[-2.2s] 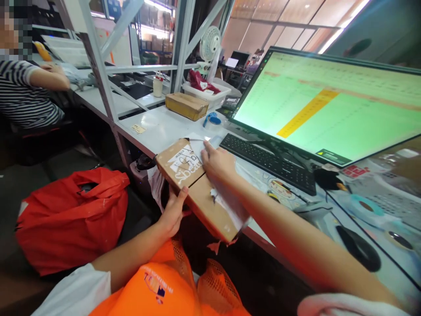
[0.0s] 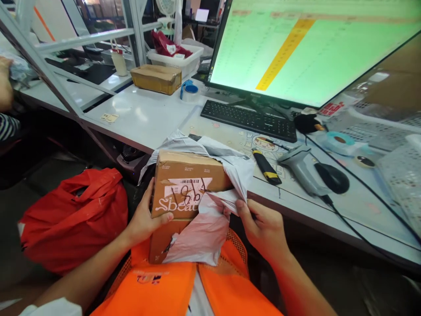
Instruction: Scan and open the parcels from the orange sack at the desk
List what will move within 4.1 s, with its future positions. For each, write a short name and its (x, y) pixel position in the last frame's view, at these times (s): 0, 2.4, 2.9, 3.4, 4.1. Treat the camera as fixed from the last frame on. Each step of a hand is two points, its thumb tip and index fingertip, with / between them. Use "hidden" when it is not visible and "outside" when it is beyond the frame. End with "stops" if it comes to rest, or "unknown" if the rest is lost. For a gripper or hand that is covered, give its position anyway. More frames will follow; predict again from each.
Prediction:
brown Sbeauty cardboard box with large torn label: (187, 186) (240, 202) (242, 207) (219, 201) (186, 194)
brown taped cardboard box with small torn label: (164, 241) hidden hidden hidden (154, 245)
torn grey plastic mailer bag: (210, 206) (214, 236) (218, 240) (240, 254) (217, 263)
left hand: (172, 214)/(160, 182) (204, 224)/(199, 183) (206, 224)/(204, 190) unknown
right hand: (238, 202)/(243, 221) (215, 231)/(213, 240) (218, 236)/(214, 244) (237, 259)/(231, 265) (233, 274)/(233, 258)

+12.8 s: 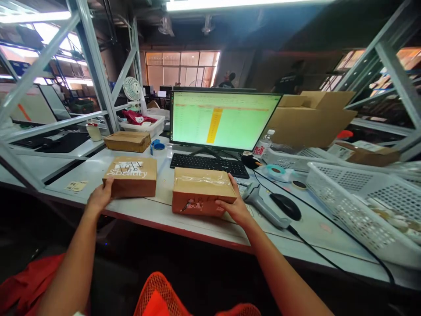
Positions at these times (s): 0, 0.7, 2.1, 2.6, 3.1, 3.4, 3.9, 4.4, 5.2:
brown taped cardboard box with small torn label: (203, 192) (198, 193) hidden (186, 176) (193, 187) (195, 190) (190, 183) (191, 193) (195, 196)
black and yellow utility knife: (238, 208) (244, 205) (257, 221) (271, 231) (236, 201) (223, 196) (260, 205) (217, 188) (252, 218)
left hand: (114, 177)/(113, 186) (187, 205)/(183, 183) unknown
right hand: (213, 200)/(227, 172) (252, 203)/(244, 196) (265, 218)/(249, 209) (278, 230)/(266, 227) (240, 212)/(232, 188) (232, 219)/(222, 193) (265, 219)/(245, 192) (230, 194)/(209, 184) (213, 184)/(207, 175)

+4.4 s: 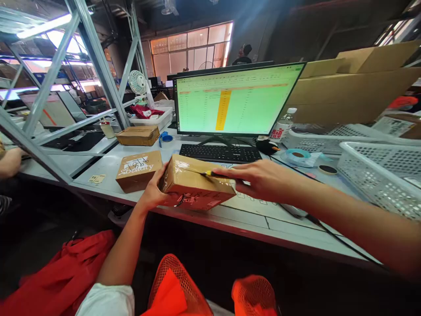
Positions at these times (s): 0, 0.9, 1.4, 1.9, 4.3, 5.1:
black and yellow utility knife: (220, 176) (255, 202) stops
white product box: hidden hidden (197, 176) (197, 176) (192, 178) (197, 168)
grey barcode scanner: (285, 197) (285, 197) (285, 197) (285, 197) (281, 190) (261, 181)
left hand: (179, 196)/(169, 162) (196, 185)/(195, 174) (196, 192)/(198, 180) (194, 192)/(197, 190) (194, 168)/(191, 165) (191, 172)/(183, 167)
right hand: (236, 182)/(213, 172) (219, 173)/(213, 164) (198, 154)/(198, 151) (195, 156)/(206, 164) (283, 199)/(293, 189) (259, 191)/(260, 188)

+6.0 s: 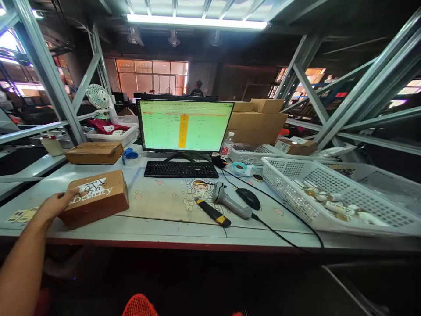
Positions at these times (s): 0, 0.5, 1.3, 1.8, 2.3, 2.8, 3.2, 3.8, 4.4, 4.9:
brown Sbeauty cardboard box with large torn label: (95, 198) (121, 203) (166, 208) (162, 201) (157, 195) (153, 188) (146, 184) (165, 199) (156, 202) (159, 199)
black and yellow utility knife: (212, 212) (212, 212) (219, 205) (216, 228) (213, 195) (175, 183) (186, 206) (185, 189) (199, 189) (174, 168)
left hand: (83, 185)/(69, 189) (104, 211)/(90, 198) (149, 232)/(148, 211) unknown

